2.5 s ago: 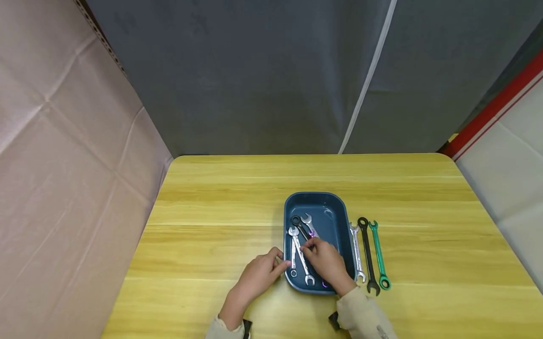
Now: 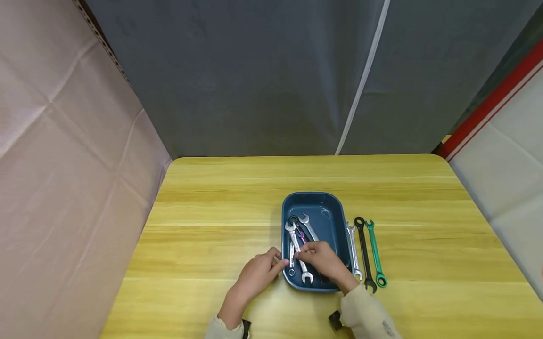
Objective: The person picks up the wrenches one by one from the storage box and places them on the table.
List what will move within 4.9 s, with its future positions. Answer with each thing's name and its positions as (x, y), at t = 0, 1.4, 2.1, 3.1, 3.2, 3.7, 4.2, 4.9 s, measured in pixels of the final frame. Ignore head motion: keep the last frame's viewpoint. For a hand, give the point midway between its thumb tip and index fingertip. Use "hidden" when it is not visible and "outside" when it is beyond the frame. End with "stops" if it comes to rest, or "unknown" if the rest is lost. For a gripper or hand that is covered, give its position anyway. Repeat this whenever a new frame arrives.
silver double open-end wrench: (299, 251) (376, 238) (387, 245) (387, 250) stops
right hand: (298, 260) (376, 243) (386, 247) (386, 256) (386, 257) (387, 257) (387, 255) (387, 235)

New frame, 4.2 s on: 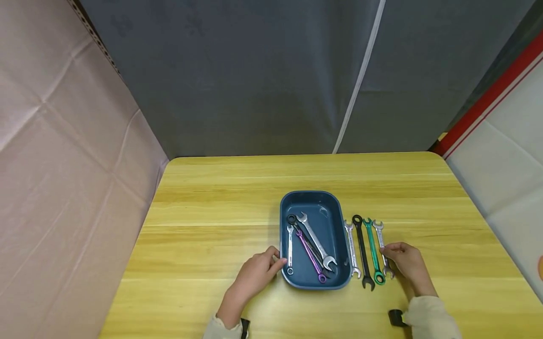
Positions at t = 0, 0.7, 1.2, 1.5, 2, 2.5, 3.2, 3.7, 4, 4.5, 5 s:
right hand: (385, 253) (385, 233) (345, 228) (325, 232) (301, 243) (292, 249) (290, 255) (293, 259) (297, 262) (293, 262) (287, 260)

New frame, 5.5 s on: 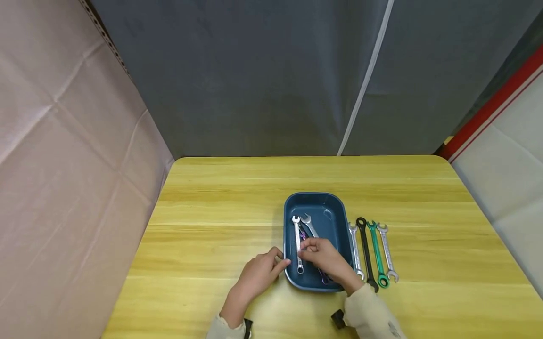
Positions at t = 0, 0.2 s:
small silver combination wrench: (298, 244) (309, 240)
right hand: (299, 255) (309, 251)

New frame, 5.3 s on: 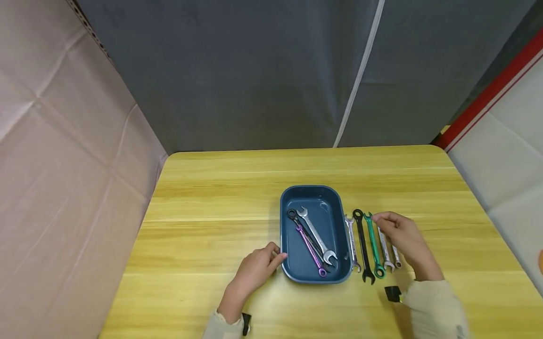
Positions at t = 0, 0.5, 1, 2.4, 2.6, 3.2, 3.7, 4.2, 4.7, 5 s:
large silver double open-end wrench: (317, 235) (317, 235) (317, 235) (313, 229) (313, 230) (312, 240) (313, 240) (308, 234) (308, 230) (311, 230)
right hand: (375, 218) (346, 217) (324, 216) (312, 229) (314, 230) (310, 239) (310, 239) (309, 233) (308, 227) (311, 225)

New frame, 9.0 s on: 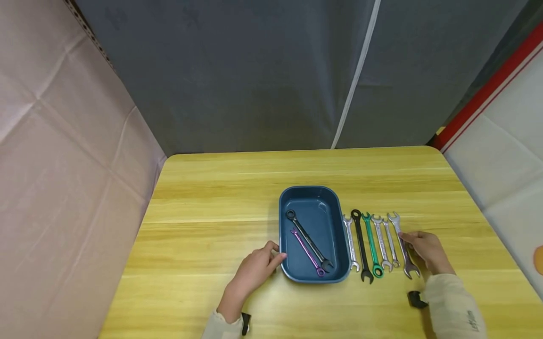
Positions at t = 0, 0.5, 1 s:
right hand: (403, 242) (408, 227) (386, 214)

